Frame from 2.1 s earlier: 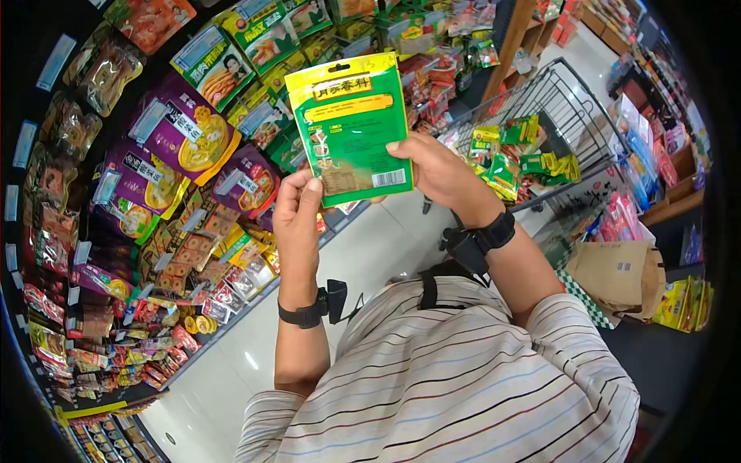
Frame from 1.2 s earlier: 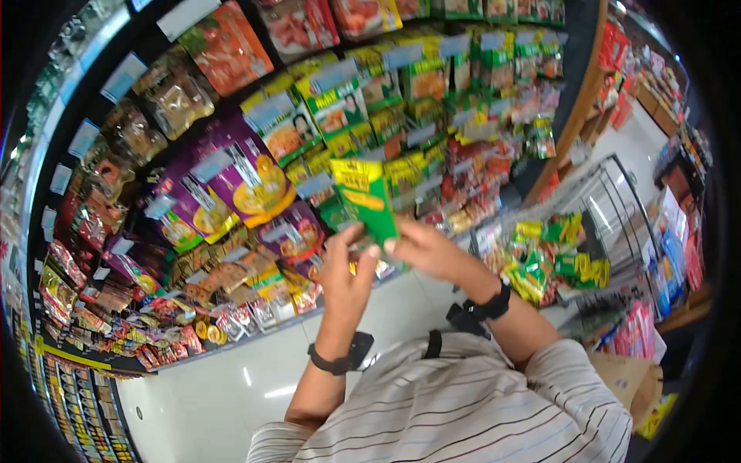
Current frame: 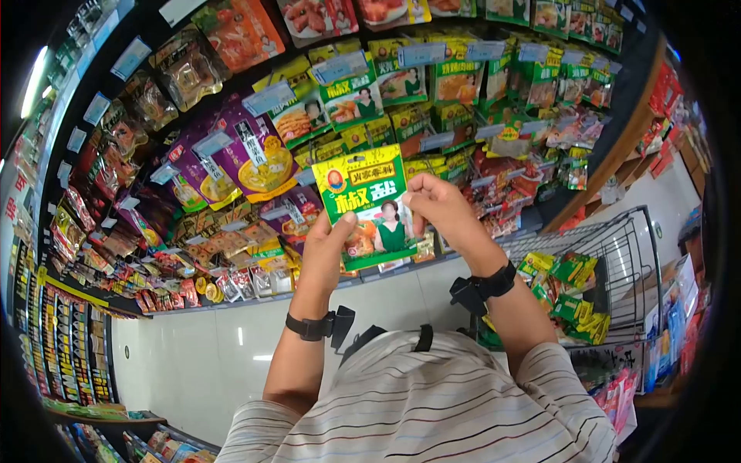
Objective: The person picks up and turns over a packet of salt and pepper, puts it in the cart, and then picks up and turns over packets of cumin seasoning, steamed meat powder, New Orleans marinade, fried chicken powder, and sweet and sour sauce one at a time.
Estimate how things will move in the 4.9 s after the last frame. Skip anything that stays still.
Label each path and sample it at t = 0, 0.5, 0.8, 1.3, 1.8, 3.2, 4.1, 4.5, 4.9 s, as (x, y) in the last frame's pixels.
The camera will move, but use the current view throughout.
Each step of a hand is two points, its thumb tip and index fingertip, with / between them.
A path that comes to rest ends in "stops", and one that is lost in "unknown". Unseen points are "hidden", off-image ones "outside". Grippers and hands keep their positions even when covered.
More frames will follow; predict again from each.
green salt and pepper packet: (366, 208) (345, 155) (355, 145) (370, 132) (377, 121) (357, 106) (358, 92) (340, 75) (340, 75)
blue price tag holder: (339, 67) (339, 67) (342, 70) (335, 60) (327, 50) (343, 66) stops
left hand: (350, 215)/(353, 202) (321, 150)/(325, 141) (318, 135)/(326, 128) (323, 125)/(332, 117) (325, 116)/(335, 108) (328, 116)/(325, 103) (355, 85)/(351, 75) (403, 173)/(408, 171) (411, 245)/(414, 245)
right hand: (406, 196)/(405, 197) (385, 88)/(385, 79) (361, 62)/(365, 64) (356, 48)/(362, 44) (353, 36)/(355, 31) (398, 141)/(396, 140) (413, 190)/(407, 185) (424, 240)/(418, 239) (463, 278)/(457, 279)

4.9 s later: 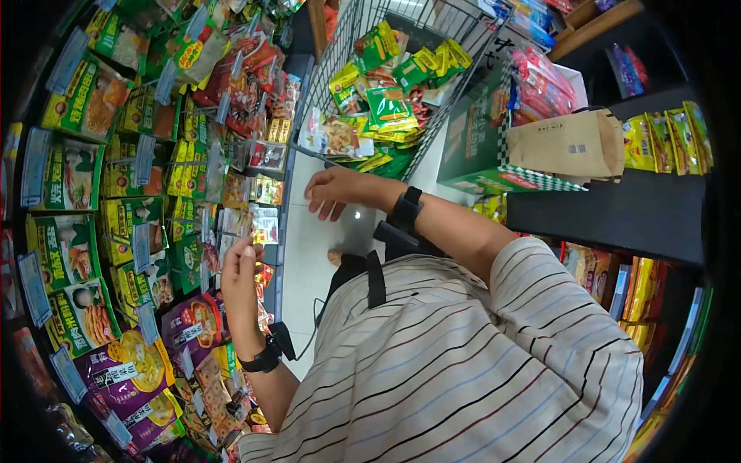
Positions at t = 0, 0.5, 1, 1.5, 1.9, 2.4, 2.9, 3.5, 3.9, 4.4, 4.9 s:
green cumin barbecue seasoning packet: (390, 109) (390, 109) (390, 109) (385, 117) (385, 116) (383, 114) (371, 108) (301, 252) (236, 337) (223, 361) (230, 365)
left hand: (247, 248)/(250, 240) (327, 205)/(326, 205) (355, 179)/(353, 186) (365, 183)/(363, 193) (362, 181)/(360, 193) (360, 178)/(358, 187) (347, 200)/(333, 200) (297, 277)/(275, 258) (225, 363)/(223, 343) (240, 395)/(230, 370) (263, 389)/(255, 367)
right hand: (311, 195)/(309, 199) (376, 76)/(371, 82) (398, 67)/(396, 75) (396, 116)/(401, 118) (398, 124)/(401, 125) (401, 120)/(401, 122) (386, 85)/(380, 95) (284, 201)/(289, 220) (237, 300)/(231, 288) (246, 356)/(239, 345) (255, 364)/(247, 352)

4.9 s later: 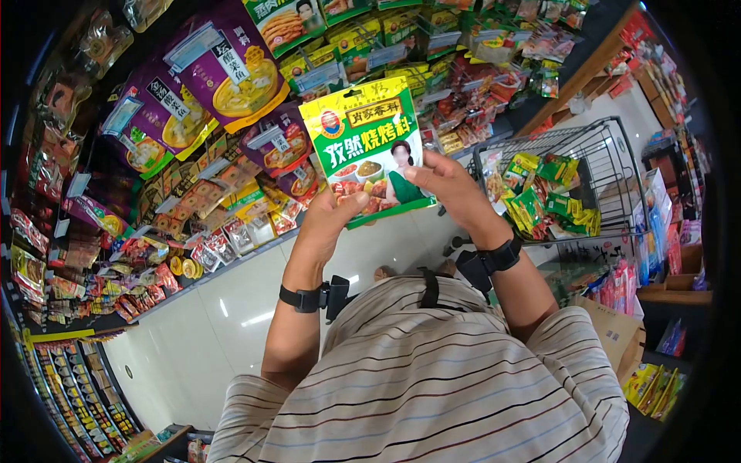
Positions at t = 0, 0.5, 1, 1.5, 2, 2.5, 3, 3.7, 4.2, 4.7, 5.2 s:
green cumin barbecue seasoning packet: (369, 153) (355, 173) (366, 173) (376, 175) (368, 181) (374, 195) (381, 202) (383, 202) (373, 182) (366, 155) (405, 117)
left hand: (367, 192)/(372, 181) (352, 209)/(356, 197) (363, 210)/(366, 195) (368, 209)/(371, 196) (362, 218)/(365, 205) (365, 227)/(370, 217) (372, 231)/(378, 224) (368, 225)/(373, 218) (363, 212)/(367, 199) (356, 189)/(355, 174) (403, 150)/(395, 137)
right hand: (409, 168)/(397, 163) (387, 186)/(376, 179) (396, 186)/(386, 179) (405, 191)/(398, 191) (396, 197)/(385, 195) (397, 208)/(389, 211) (405, 214)/(395, 213) (405, 213)/(397, 212) (399, 193)/(392, 197) (406, 149)/(405, 165) (441, 117)/(434, 128)

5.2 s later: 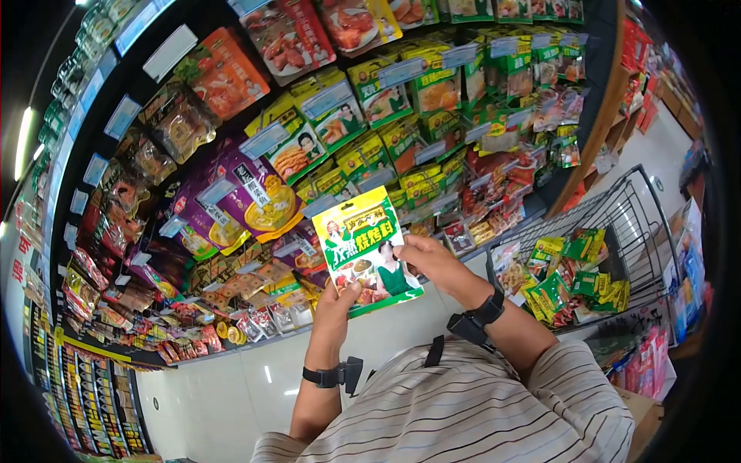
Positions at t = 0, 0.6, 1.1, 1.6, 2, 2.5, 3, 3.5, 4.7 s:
green cumin barbecue seasoning packet: (367, 252) (413, 230) (422, 219) (427, 226) (446, 252) (461, 264) (449, 279) (438, 300) (471, 299)
left hand: (358, 283)/(361, 268) (398, 256)/(398, 245) (411, 241)/(409, 230) (416, 247)/(413, 241) (436, 266)/(437, 261) (452, 278)/(453, 274) (437, 293)/(441, 289) (426, 313)/(430, 309) (458, 312)/(459, 308)
right hand: (396, 250)/(394, 258) (446, 222)/(444, 236) (453, 211)/(450, 221) (457, 220)/(451, 227) (467, 248)/(459, 254) (479, 262)/(471, 265) (465, 278)/(458, 282) (453, 300)/(446, 301) (483, 302)/(474, 302)

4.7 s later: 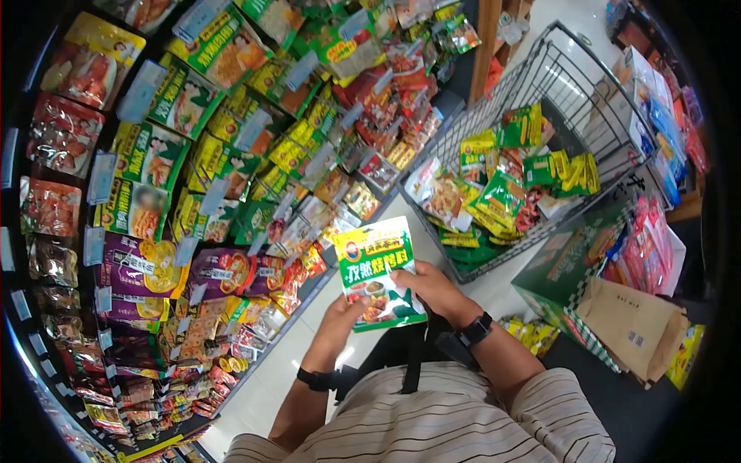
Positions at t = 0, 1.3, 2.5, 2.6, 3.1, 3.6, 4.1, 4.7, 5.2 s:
green cumin barbecue seasoning packet: (380, 274) (371, 240) (320, 263) (315, 266) (227, 312) (205, 338) (216, 353) (226, 355) (229, 348)
left hand: (368, 299)/(372, 288) (365, 268)/(369, 258) (320, 299)/(322, 280) (318, 303)/(322, 284) (233, 341)/(237, 322) (214, 365)/(218, 348) (219, 374)/(225, 358) (227, 374)/(232, 360) (222, 362)/(228, 349)
right hand: (395, 275)/(387, 275) (390, 235)/(383, 239) (340, 254)/(336, 254) (334, 264)/(326, 262) (242, 319)/(240, 308) (217, 339)/(216, 329) (223, 361)/(225, 349) (238, 364)/(236, 351) (241, 359)/(237, 343)

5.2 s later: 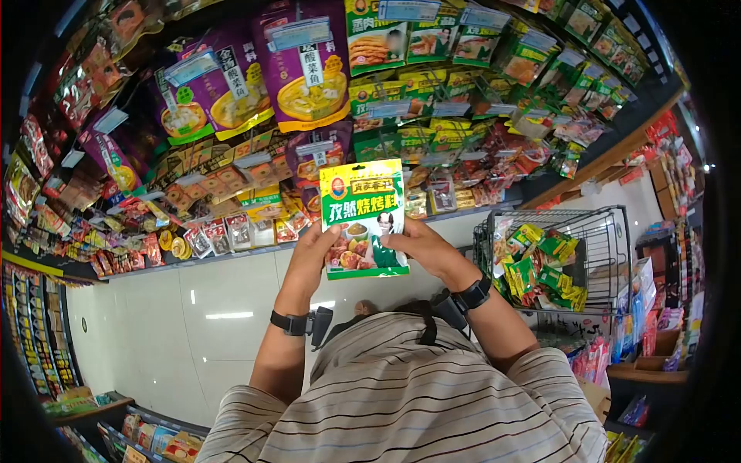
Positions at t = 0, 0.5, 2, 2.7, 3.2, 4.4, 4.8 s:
green cumin barbecue seasoning packet: (364, 219) (372, 200) (385, 136) (380, 132) (371, 96) hidden hidden
left hand: (336, 227)/(343, 220) (354, 185)/(357, 180) (373, 126)/(368, 120) (369, 121)/(369, 120) (373, 108)/(366, 111) (369, 152)/(367, 156) (359, 173)/(358, 176)
right hand: (384, 238)/(374, 222) (395, 221)/(383, 213) (410, 119)/(405, 125) (404, 114)/(392, 109) (378, 108)/(378, 89) (369, 82)/(381, 80) (357, 98)/(358, 96)

